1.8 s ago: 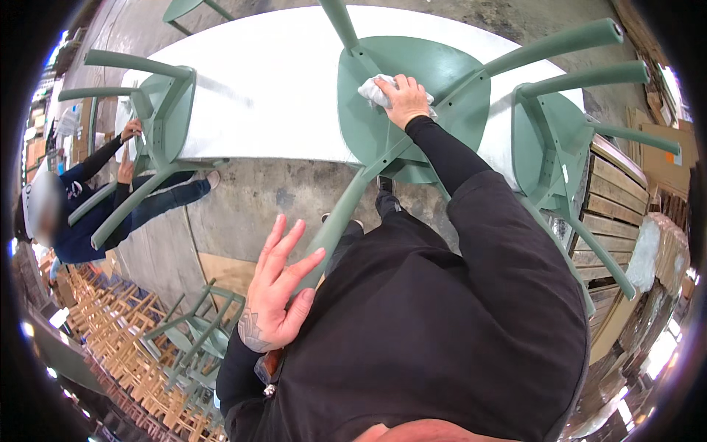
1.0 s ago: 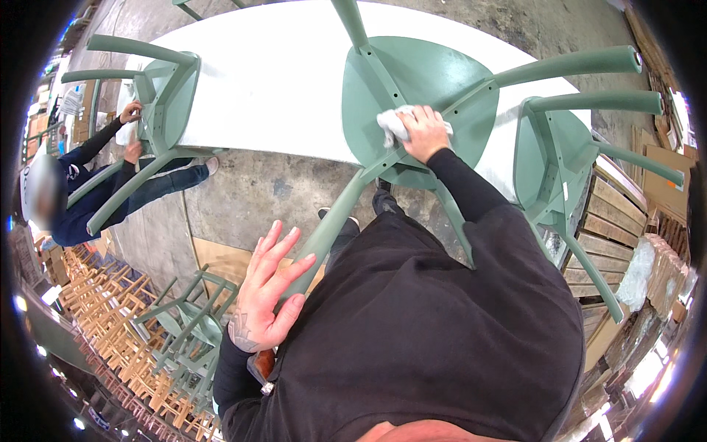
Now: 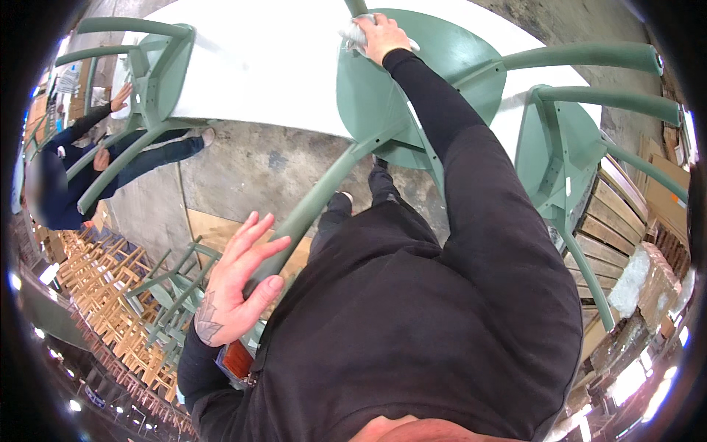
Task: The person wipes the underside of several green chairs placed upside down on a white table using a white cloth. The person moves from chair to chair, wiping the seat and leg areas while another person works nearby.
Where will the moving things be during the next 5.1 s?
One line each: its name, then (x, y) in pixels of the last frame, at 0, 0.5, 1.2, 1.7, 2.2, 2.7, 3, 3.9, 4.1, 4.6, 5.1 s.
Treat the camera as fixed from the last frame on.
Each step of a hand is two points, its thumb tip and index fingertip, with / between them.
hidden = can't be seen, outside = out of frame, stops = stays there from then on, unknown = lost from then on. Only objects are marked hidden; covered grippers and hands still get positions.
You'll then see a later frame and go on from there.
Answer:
white wiping cloth: (362, 35) (430, 174) (424, 98) (387, 128) (416, 107) (408, 71) (434, 43) (356, 67) (356, 92) (352, 98) (356, 105)
left hand: (283, 286)/(284, 243) (286, 273)/(278, 231) (290, 272)/(285, 230) (287, 266)/(290, 228) (282, 267)/(288, 234) (280, 266)/(285, 236) (275, 270)/(279, 239) (272, 265)/(271, 227) (271, 262)/(265, 222) (276, 263)/(270, 222) (278, 264)/(269, 223)
right hand: (363, 43)/(355, 22) (435, 177)/(434, 165) (442, 103)/(440, 86) (395, 150)/(388, 131) (431, 117)/(430, 92) (408, 86)/(404, 69) outside (364, 58)/(346, 47) (363, 100)/(355, 90) (365, 109)/(356, 107) (363, 117)/(352, 111)

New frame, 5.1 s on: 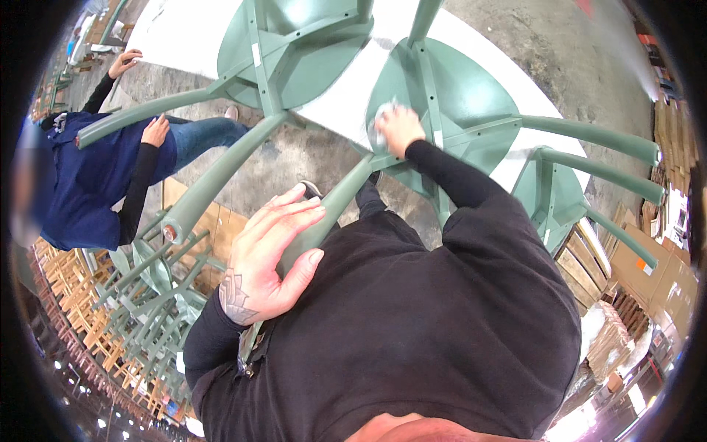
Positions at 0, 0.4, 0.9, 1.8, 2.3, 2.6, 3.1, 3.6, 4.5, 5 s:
white wiping cloth: (386, 119) (439, 151) (465, 153) (506, 146) (455, 189) (471, 113) (381, 181) (426, 171) (353, 214) (415, 52)
left hand: (313, 256)/(319, 214) (315, 252)/(324, 212) (306, 258)/(318, 225) (305, 254)/(309, 220) (310, 258)/(323, 223) (324, 274)/(339, 241) (328, 275)/(354, 258) (326, 277)/(349, 267) (331, 276)/(354, 261) (323, 280)/(345, 252)
right hand: (388, 133)/(380, 124) (454, 151)/(441, 129) (453, 166)/(462, 154) (512, 153)/(526, 145) (455, 198)/(456, 176) (470, 125)/(484, 110) (378, 193)/(397, 182) (416, 168)/(435, 176) (348, 203)/(361, 193) (405, 72)/(407, 52)

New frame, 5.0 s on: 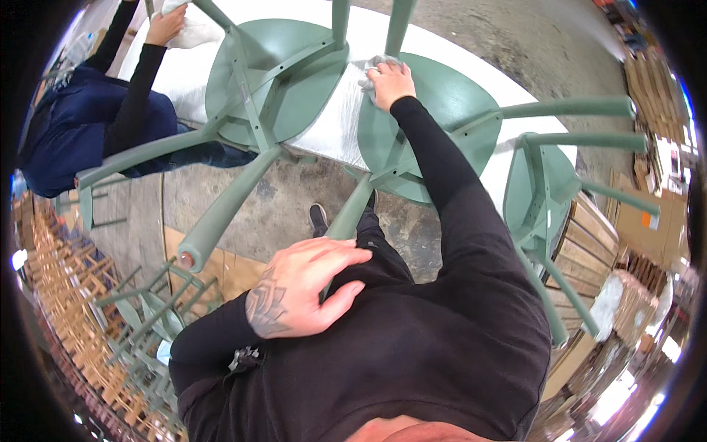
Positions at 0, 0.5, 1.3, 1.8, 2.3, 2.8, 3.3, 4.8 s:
white wiping cloth: (378, 70) (363, 128) (372, 138) (416, 102) (394, 73) (414, 95) (421, 108) (366, 253)
left hand: (349, 287)/(364, 253) (352, 282)/(354, 238) (332, 278)/(335, 235) (333, 283)/(338, 242) (326, 280)/(326, 244) (327, 271)/(329, 231) (327, 262)/(327, 224) (366, 243)/(356, 183)
right hand: (373, 90)/(371, 71) (369, 127)/(359, 119) (367, 149)/(362, 142) (420, 110)/(418, 102) (394, 89)/(395, 74) (413, 105)/(418, 90) (426, 110)/(427, 93) (362, 217)/(342, 190)

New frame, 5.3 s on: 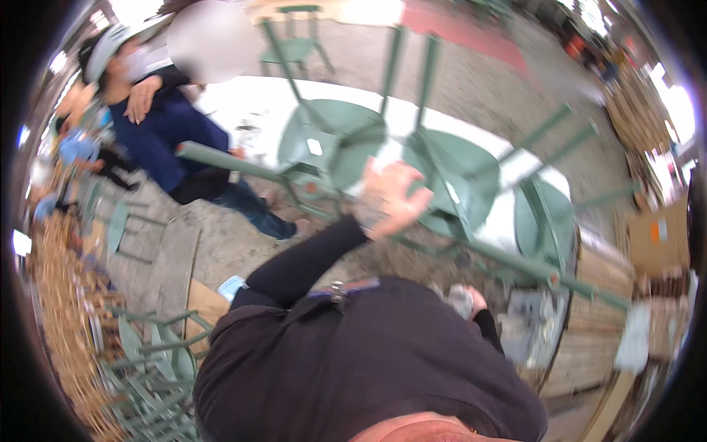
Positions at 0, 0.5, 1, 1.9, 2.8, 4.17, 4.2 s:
white wiping cloth: (460, 301) (496, 228) (491, 219) (493, 220) (493, 220) (468, 182) (474, 176)
left hand: (425, 196)/(418, 180) (379, 179)/(372, 172) (367, 176)/(352, 167) (417, 195)/(414, 188) (331, 318)/(341, 334) (280, 229)/(282, 227) (278, 222)/(279, 220)
right hand: (456, 291)/(451, 289) (519, 213)/(515, 213) (494, 216)/(488, 218) (418, 349)/(421, 353) (419, 296)/(423, 290) (498, 180)/(487, 172) (496, 179)/(483, 166)

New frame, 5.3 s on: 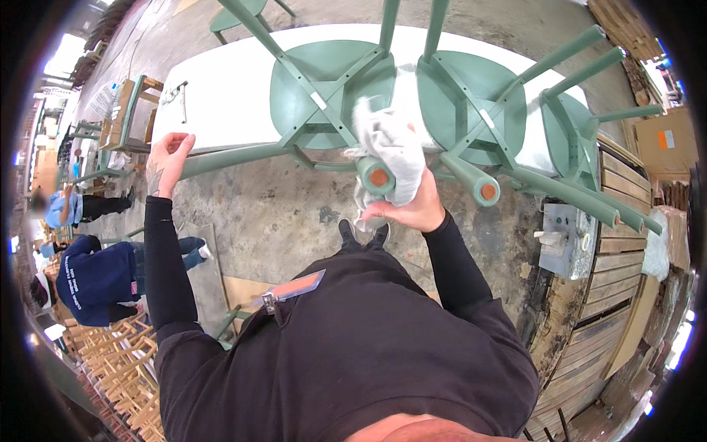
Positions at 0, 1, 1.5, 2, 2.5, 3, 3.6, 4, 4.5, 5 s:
white wiping cloth: (391, 152) (372, 151) (354, 156) (357, 144) (363, 190) (365, 156) (179, 167) (227, 145) (241, 138) (248, 131)
left hand: (190, 136)/(186, 137) (179, 146)/(179, 149) (173, 151)/(170, 155) (176, 145)/(174, 150) (169, 147)/(169, 154) (174, 137)/(176, 140) (146, 154)/(158, 112) (159, 150)/(172, 104) (138, 157)/(155, 110) (126, 176)/(144, 121)
right hand: (363, 217)/(402, 126) (368, 187)/(369, 129) (349, 194)/(349, 143) (350, 167)/(351, 136) (359, 204)/(336, 170) (347, 179)/(354, 156) (174, 195)/(182, 148) (234, 138)/(235, 138) (252, 132)/(255, 129) (254, 135)/(260, 126)

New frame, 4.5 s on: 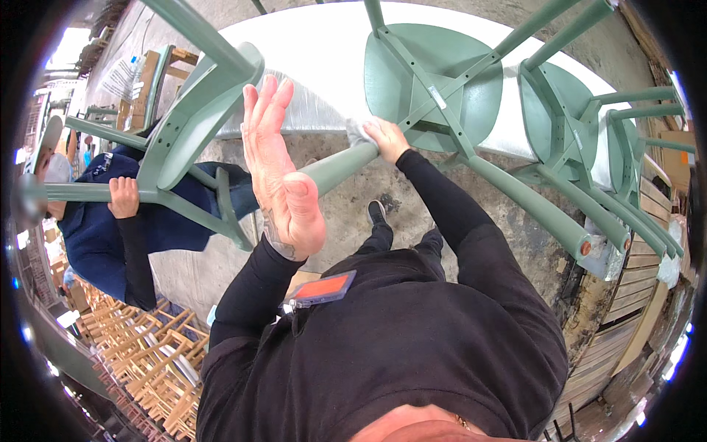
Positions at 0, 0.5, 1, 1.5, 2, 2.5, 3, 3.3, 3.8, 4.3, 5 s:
white wiping cloth: (359, 133) (372, 123) (353, 140) (394, 66) outside outside (378, 20) outside (380, 14) (586, 0) (555, 16)
left hand: (295, 183)/(280, 84) (285, 232)/(270, 102) (317, 227)/(273, 122) (356, 183)/(332, 127) (329, 196)/(324, 149) (332, 201)/(336, 158) (321, 191)/(320, 145) (324, 188)/(323, 146) (311, 182)/(310, 152) (300, 171)/(303, 161) (308, 179)/(307, 166)
right hand: (365, 125)/(359, 120) (367, 129)/(365, 116) (363, 145)/(350, 138) (437, 31)/(396, 21) outside outside (354, 19)/(364, 7) outside (368, 20)/(377, 14) outside outside

